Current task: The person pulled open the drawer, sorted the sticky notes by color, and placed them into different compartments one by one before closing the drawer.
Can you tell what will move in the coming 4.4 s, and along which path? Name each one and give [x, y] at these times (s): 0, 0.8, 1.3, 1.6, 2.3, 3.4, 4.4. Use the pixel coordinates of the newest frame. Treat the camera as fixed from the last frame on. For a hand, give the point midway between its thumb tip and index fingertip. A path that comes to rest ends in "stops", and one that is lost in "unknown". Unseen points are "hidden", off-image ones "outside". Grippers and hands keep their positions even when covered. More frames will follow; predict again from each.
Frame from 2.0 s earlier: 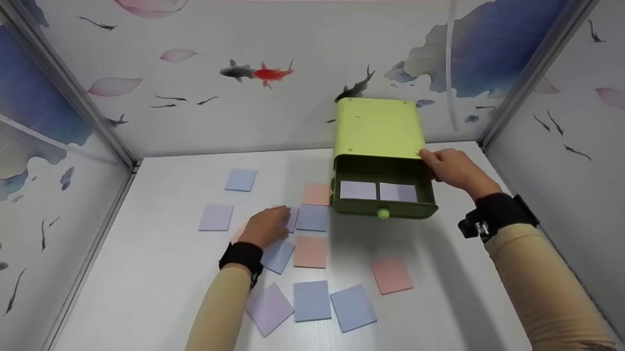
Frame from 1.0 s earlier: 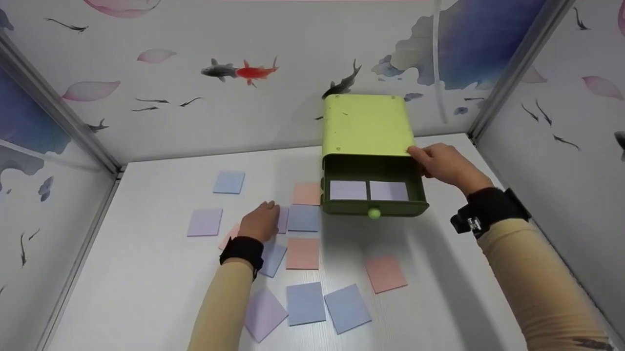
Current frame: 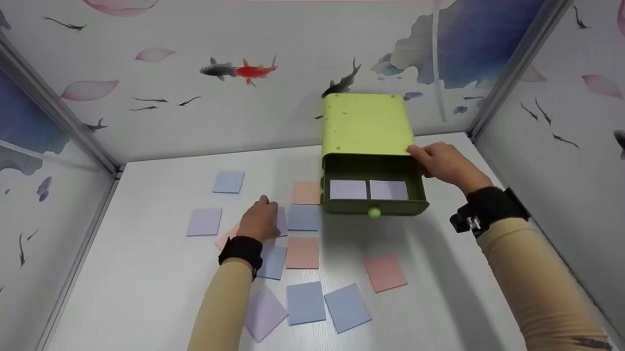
purple sticky note pad: [277, 221] [275, 225] [271, 224] [272, 214] [274, 198] [320, 167] [348, 185]
left hand: [282, 223] [282, 210] [278, 205] [280, 196] [283, 179] [330, 146] [357, 172]

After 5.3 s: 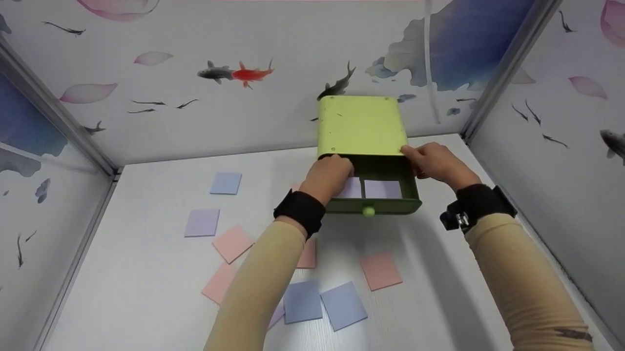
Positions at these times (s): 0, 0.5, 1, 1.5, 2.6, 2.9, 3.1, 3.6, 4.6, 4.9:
left hand: [349, 180] [347, 175] [331, 163] [285, 184] [224, 219] [213, 219] [216, 220] [214, 227] stops

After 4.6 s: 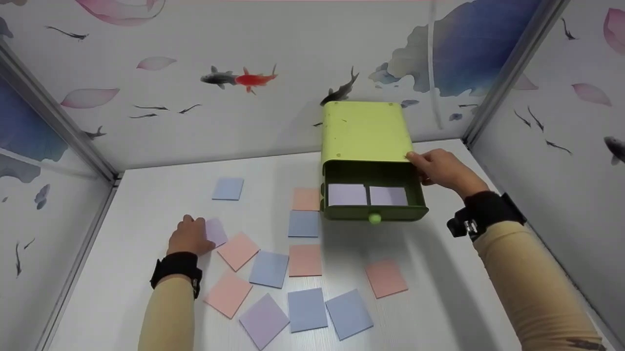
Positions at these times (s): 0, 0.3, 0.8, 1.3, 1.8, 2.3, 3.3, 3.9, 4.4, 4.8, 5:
purple sticky note pad: [210, 234] [210, 233] [210, 235] [210, 231] [214, 224] [228, 212] [274, 195] [308, 181] [351, 177] [373, 185] [380, 188]
left hand: [214, 236] [214, 234] [211, 223] [208, 217] [212, 208] [227, 196] [274, 178] [310, 163] [352, 161] [375, 170] [382, 175]

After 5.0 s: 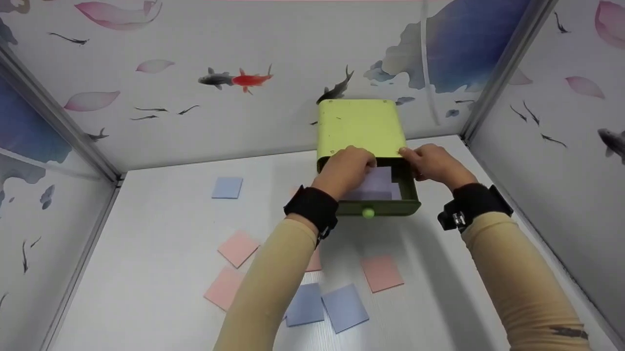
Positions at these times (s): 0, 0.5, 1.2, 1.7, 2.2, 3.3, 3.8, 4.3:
purple sticky note pad: [372, 183] [382, 186] stops
left hand: [375, 170] [382, 178] [381, 182] [380, 183] [372, 182] [322, 172] [285, 185] [284, 243]

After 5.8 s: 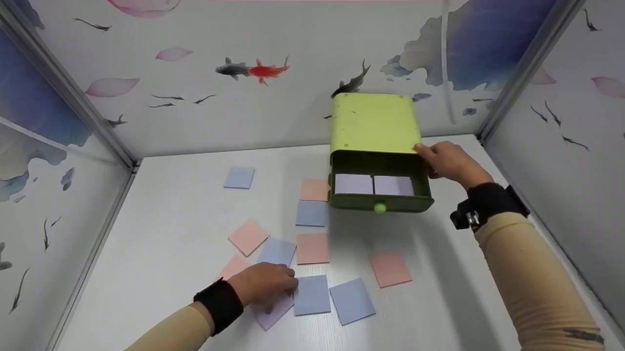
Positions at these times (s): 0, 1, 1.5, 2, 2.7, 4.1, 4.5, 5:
purple sticky note pad: [270, 306] [270, 306] [269, 304] [272, 294] [281, 258] [312, 187] [331, 165] [356, 161]
left hand: [286, 300] [285, 299] [286, 292] [291, 278] [300, 242] [329, 170] [347, 147] [367, 145]

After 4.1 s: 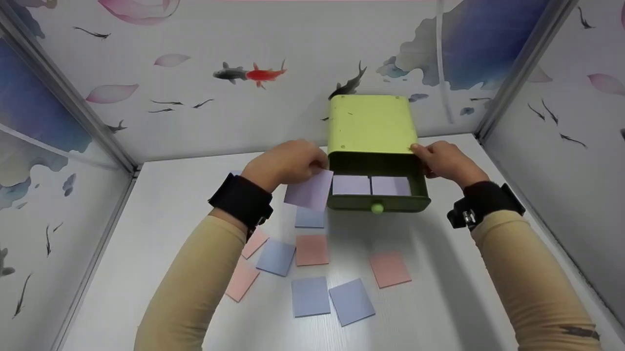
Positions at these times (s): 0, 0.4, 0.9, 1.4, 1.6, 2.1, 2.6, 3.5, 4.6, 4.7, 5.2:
purple sticky note pad: [309, 189] [328, 167] [352, 162] [354, 175] [354, 178] stops
left hand: [326, 172] [344, 149] [364, 147] [365, 163] [365, 165] [361, 173] [358, 176] [364, 175] [310, 176] [309, 184] [334, 224]

